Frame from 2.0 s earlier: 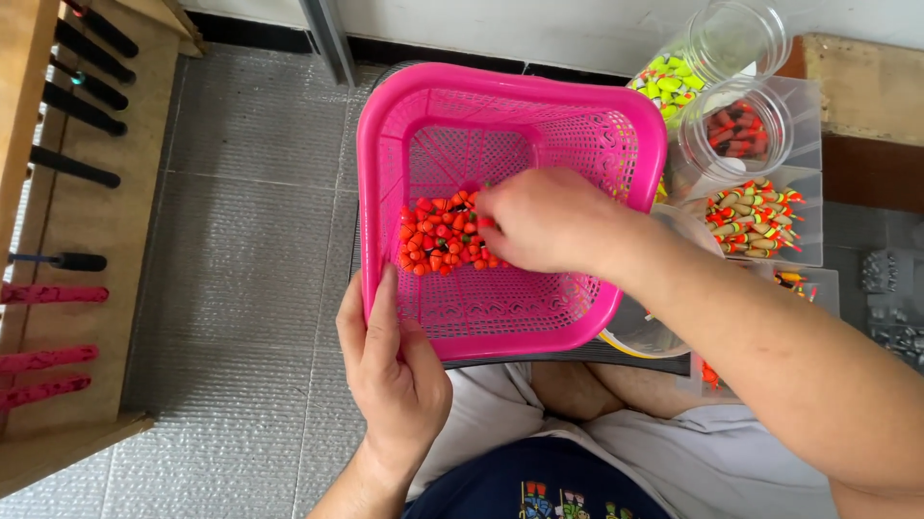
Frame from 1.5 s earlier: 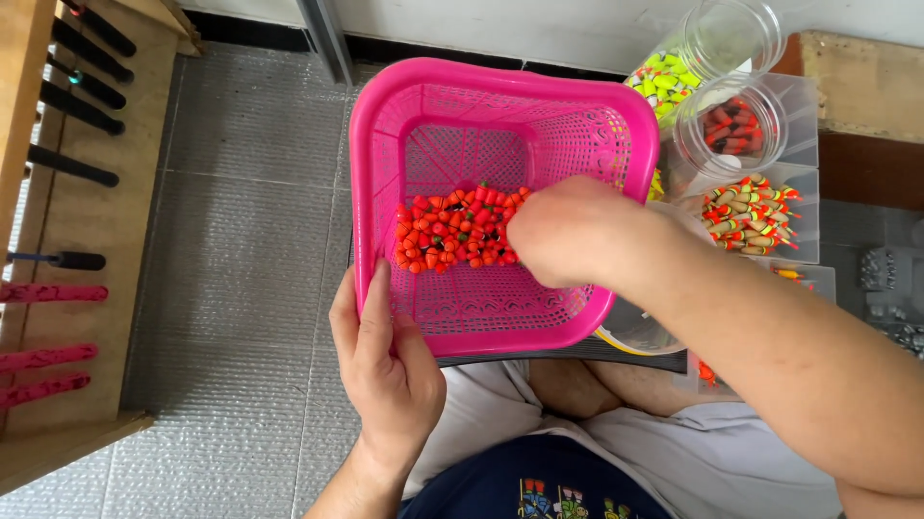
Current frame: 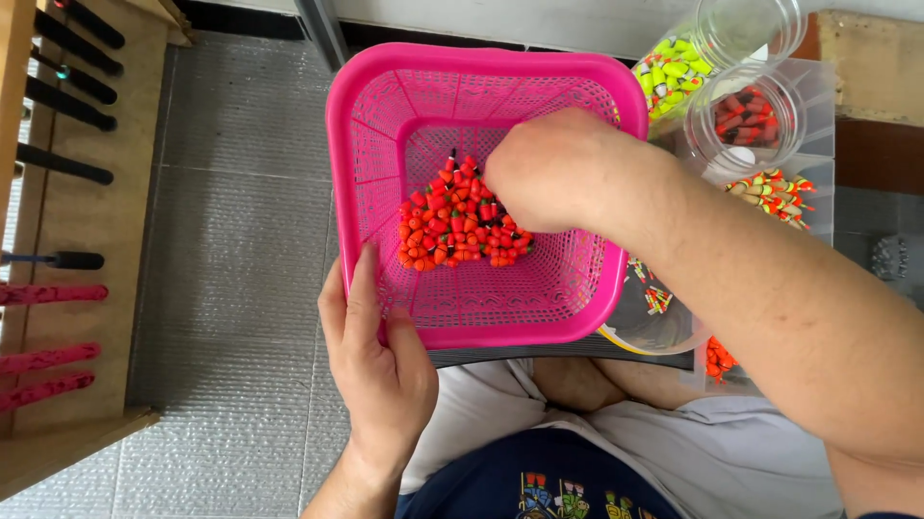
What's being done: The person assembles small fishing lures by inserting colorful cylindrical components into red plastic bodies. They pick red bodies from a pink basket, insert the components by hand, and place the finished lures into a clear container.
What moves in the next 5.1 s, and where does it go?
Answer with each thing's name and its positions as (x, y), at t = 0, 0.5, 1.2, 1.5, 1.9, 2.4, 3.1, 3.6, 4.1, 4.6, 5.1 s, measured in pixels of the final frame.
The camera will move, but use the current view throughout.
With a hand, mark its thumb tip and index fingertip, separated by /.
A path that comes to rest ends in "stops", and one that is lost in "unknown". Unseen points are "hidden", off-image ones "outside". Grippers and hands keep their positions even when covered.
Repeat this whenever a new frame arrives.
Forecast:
pink plastic basket: (484, 195) (480, 192) (493, 192) (499, 191) (509, 200) (495, 193) (493, 201) (491, 202) (495, 204) (486, 206) (486, 200)
handful of red and blue float bodies: hidden hidden hidden hidden hidden (589, 160) (550, 183) (521, 199) hidden hidden hidden
right hand: (532, 198)/(528, 207) (527, 175)/(522, 190) (515, 248)/(523, 256) (536, 245)/(537, 259) (530, 247)/(522, 262) (547, 106)/(551, 149) (453, 249)/(463, 271) (487, 188)/(470, 208) (460, 258)/(453, 274) (493, 247)/(488, 258) (492, 195)/(459, 198)

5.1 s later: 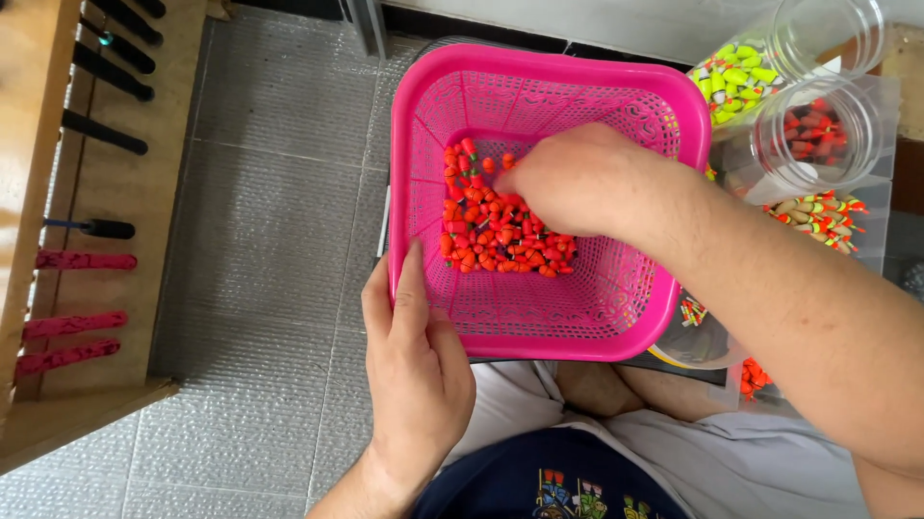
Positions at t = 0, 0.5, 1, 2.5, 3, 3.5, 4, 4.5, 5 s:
right hand: (540, 196)/(502, 196) (480, 189)/(476, 199) (462, 211)/(461, 221) (552, 271)/(564, 292) (565, 209)/(564, 217) (506, 240)/(465, 250) (561, 175)/(558, 192) (552, 228)/(541, 237) (520, 203)/(523, 218)

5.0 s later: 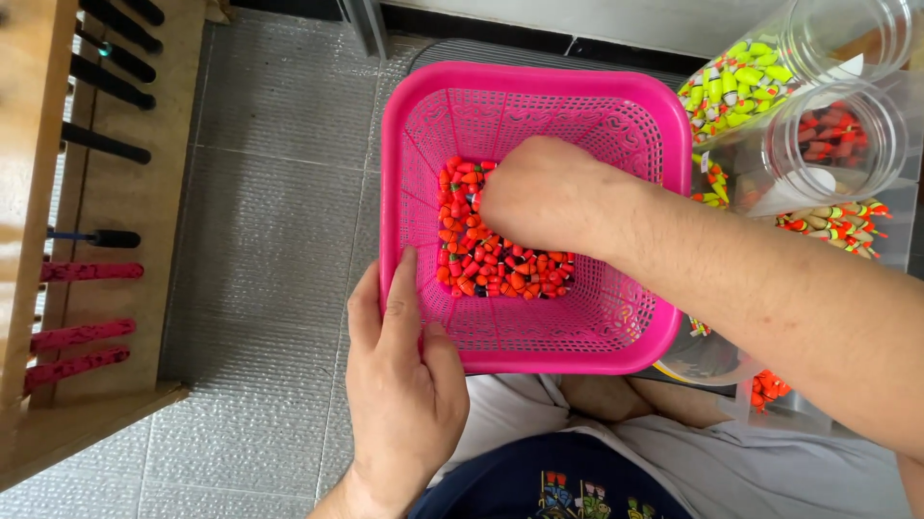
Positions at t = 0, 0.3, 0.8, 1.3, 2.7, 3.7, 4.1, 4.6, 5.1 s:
handful of red and blue float bodies: hidden hidden (570, 176) hidden (502, 222) (814, 350) (780, 323) (697, 304) hidden
left hand: (422, 332)/(406, 254) (423, 331)/(405, 254) (429, 321)/(401, 251) (428, 329)/(407, 256) (433, 330)/(406, 258) (476, 195)/(483, 214) (739, 341)/(743, 323) (703, 370)/(686, 341) (473, 349)/(471, 338)
right hand: (521, 211)/(524, 224) (509, 238)/(519, 250) (534, 147)/(527, 183) (488, 281)/(501, 295) (486, 248)/(493, 260) (788, 348)/(757, 338) (751, 324)/(740, 304) (684, 315)/(682, 277) (663, 316)/(638, 309)

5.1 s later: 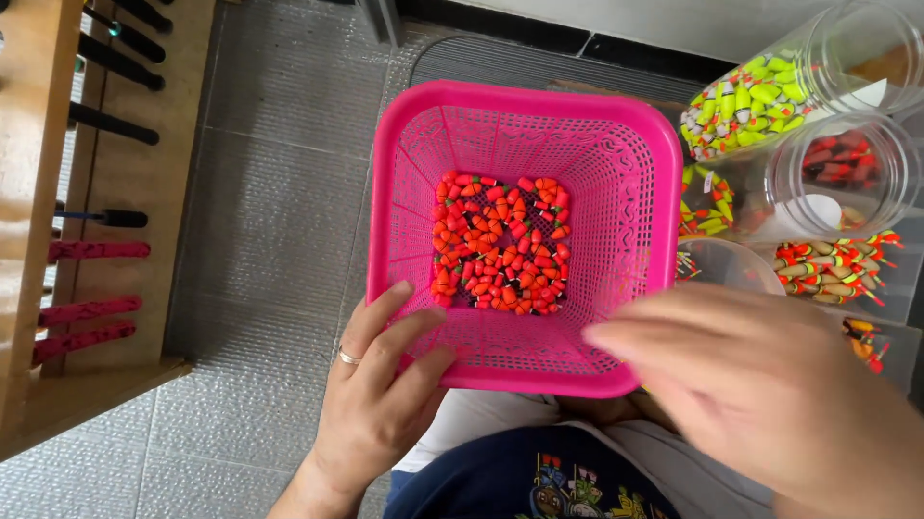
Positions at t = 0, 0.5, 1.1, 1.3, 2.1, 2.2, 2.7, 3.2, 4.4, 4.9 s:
pink plastic basket: (523, 239) (516, 244) (519, 242) (519, 241) (503, 152) stops
red float body: hidden hidden hidden hidden hidden hidden hidden hidden (716, 337) (739, 369)
left hand: (449, 364)/(447, 354) (434, 366)/(440, 362) (445, 356)/(452, 354) (441, 355)/(451, 354) (542, 394)/(519, 382) (642, 421)/(653, 410) (688, 314)/(698, 315) (677, 308)/(686, 307) (700, 342)/(717, 330) (737, 375)/(756, 355)
right hand: (637, 347)/(612, 339) (569, 239)/(518, 230) (528, 281)/(469, 275) (580, 274)/(508, 257) (859, 376)/(864, 367) (850, 380)/(859, 369) (874, 413)/(881, 410) (903, 398)/(904, 390) (685, 319)/(666, 330) (745, 362)/(726, 358)

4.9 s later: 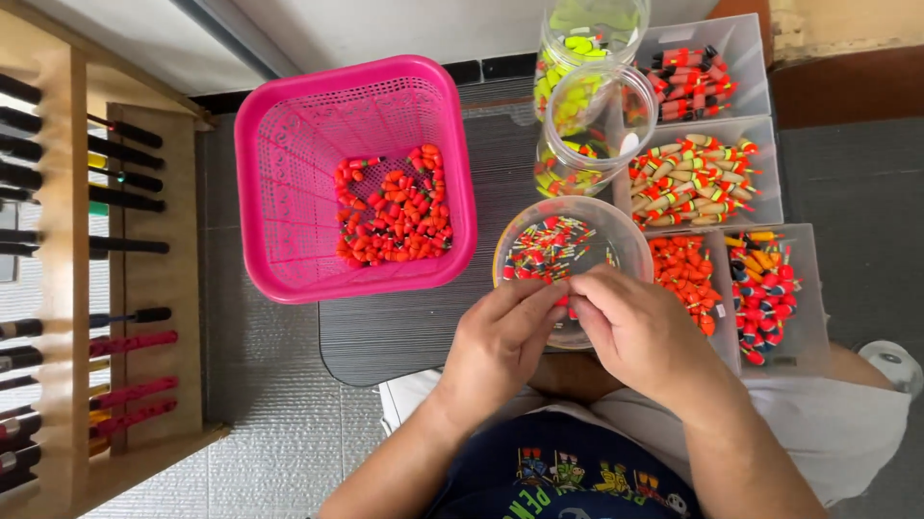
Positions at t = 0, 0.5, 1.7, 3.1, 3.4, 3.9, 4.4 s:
red float body: (562, 301) (562, 302) (585, 316) (692, 304) hidden hidden hidden
small striped float stem: hidden (587, 292) (595, 313) hidden hidden hidden hidden
left hand: (563, 307)/(569, 286) (557, 306)/(565, 285) (572, 323)/(583, 312) (514, 361)/(547, 265) (555, 289)/(558, 293) (543, 254)/(553, 235) (559, 288)/(562, 268)
right hand: (582, 296)/(567, 297) (595, 293)/(587, 292) (611, 312)/(596, 315) (804, 271)/(712, 234) (809, 278)/(790, 262) (742, 285)/(739, 279) (561, 262)/(563, 268)

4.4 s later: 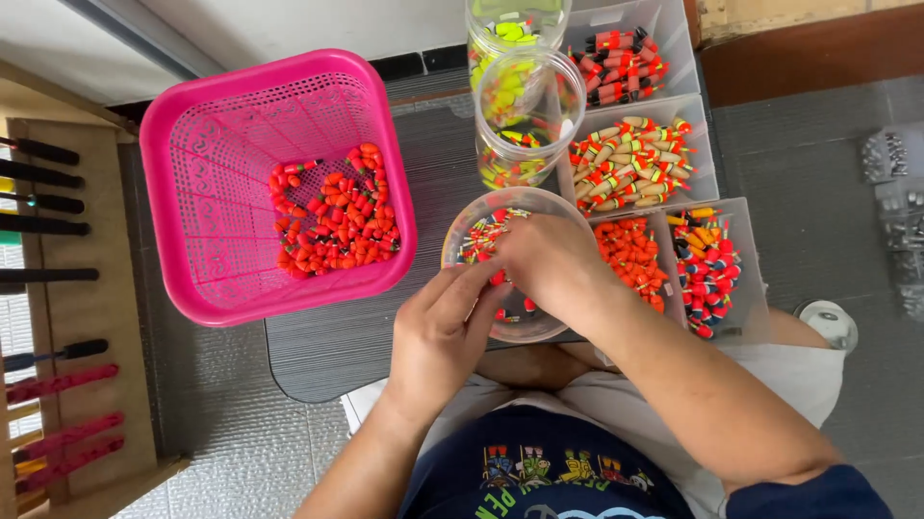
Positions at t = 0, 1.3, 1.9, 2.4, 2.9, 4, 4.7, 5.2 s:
left hand: (505, 284)/(505, 264) (513, 292)/(513, 271) (491, 275)/(487, 257) (494, 276)/(487, 258) (493, 281)/(488, 262) (510, 284)/(507, 268) (492, 278)/(486, 259) (494, 277)/(487, 257)
right hand: (512, 255)/(514, 260) (534, 279)/(532, 274) (524, 259)/(523, 263) (479, 267)/(502, 270) (522, 263)/(515, 256) (536, 259)/(528, 264) (526, 189)/(526, 210) (503, 242)/(513, 245)

